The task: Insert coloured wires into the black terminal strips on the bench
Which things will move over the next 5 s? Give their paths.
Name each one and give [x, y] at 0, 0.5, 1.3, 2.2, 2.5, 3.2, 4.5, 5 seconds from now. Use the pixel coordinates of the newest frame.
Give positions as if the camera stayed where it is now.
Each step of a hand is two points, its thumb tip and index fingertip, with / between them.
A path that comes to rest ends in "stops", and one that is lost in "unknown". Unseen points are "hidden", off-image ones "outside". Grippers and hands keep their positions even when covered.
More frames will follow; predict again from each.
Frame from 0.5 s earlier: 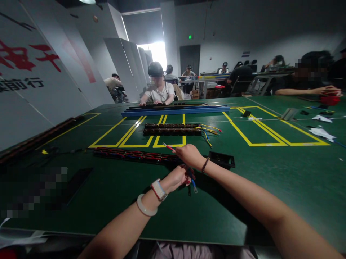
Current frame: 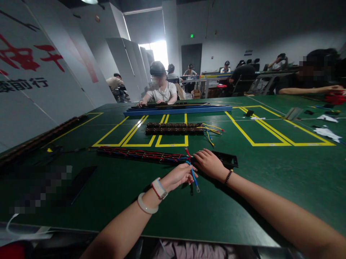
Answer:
left hand: [193, 166]/[195, 170] [191, 170]/[187, 177] [194, 168]/[193, 173] [193, 169]/[196, 172] [195, 168]/[197, 170] [195, 167]/[195, 172] [195, 168]/[192, 171] [194, 166]/[193, 170]
right hand: [193, 163]/[193, 158] [194, 162]/[193, 158] [197, 150]/[197, 142] [203, 165]/[201, 158] [202, 167]/[201, 162] [195, 168]/[199, 164] [198, 154]/[198, 153] [196, 164]/[190, 161]

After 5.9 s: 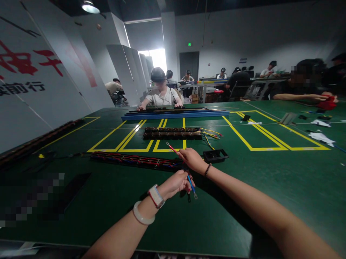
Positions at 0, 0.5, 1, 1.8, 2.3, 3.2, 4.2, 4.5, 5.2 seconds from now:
right hand: [177, 154]/[181, 158] [196, 164]/[191, 161] [195, 164]/[189, 160] [202, 164]/[195, 156] [201, 170]/[199, 165] [196, 170]/[198, 170] [196, 178]/[190, 173] [195, 173]/[189, 170] [189, 164]/[187, 161]

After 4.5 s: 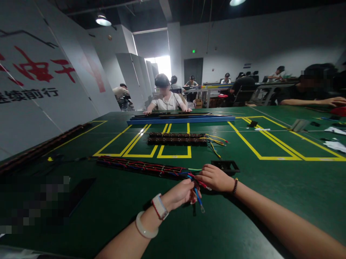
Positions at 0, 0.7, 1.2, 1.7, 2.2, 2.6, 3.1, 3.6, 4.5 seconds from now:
right hand: [201, 183]/[195, 180] [195, 172]/[192, 169] [201, 175]/[195, 170] [199, 176]/[194, 162] [201, 168]/[197, 157] [208, 174]/[202, 165] [208, 178]/[204, 175] [199, 186]/[201, 186] [200, 164]/[204, 165]

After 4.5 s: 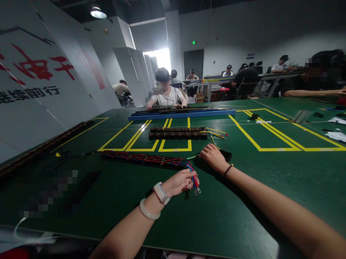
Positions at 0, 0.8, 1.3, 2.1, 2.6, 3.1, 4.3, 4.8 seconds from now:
long black terminal strip with red and blue wires: [145, 158] [144, 159] [144, 159] [144, 159] [144, 159] [145, 159] [174, 145] [174, 143]
left hand: [196, 173]/[196, 176] [195, 171]/[197, 174] [196, 172]/[199, 176] [193, 171]/[191, 180] [180, 160]/[182, 158] [182, 159]/[184, 160] [183, 161]/[185, 154] [185, 162]/[188, 158]
right hand: [200, 156]/[204, 157] [195, 164]/[194, 165] [180, 161]/[184, 161] [199, 165]/[195, 161] [183, 188]/[175, 181] [192, 179]/[191, 161] [211, 141]/[215, 143] [193, 138]/[194, 131]

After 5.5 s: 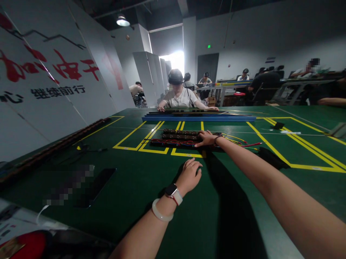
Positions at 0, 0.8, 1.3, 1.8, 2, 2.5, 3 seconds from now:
long black terminal strip with red and blue wires: [189, 145] [187, 145] [202, 150] [260, 163] [290, 170] [339, 182] [342, 187]
short black terminal strip with yellow wires: [189, 133] [189, 134] [204, 138] [267, 153] [303, 157] outside outside
short black terminal strip with yellow wires: [189, 138] [188, 139] [203, 143] [264, 158] [299, 163] outside outside
right hand: [195, 146]/[198, 138] [194, 142]/[199, 141] [209, 147]/[215, 146] [274, 165]/[287, 170] [309, 175]/[328, 184] outside outside

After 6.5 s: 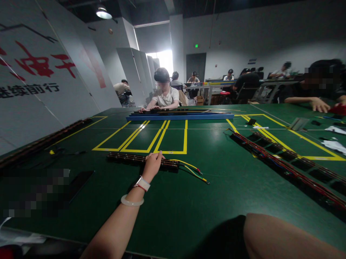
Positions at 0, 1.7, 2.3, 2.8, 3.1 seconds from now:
left hand: [163, 152]/[165, 159] [179, 167]/[182, 160] [188, 175]/[189, 180] [189, 173]/[192, 179] [186, 169]/[191, 172]

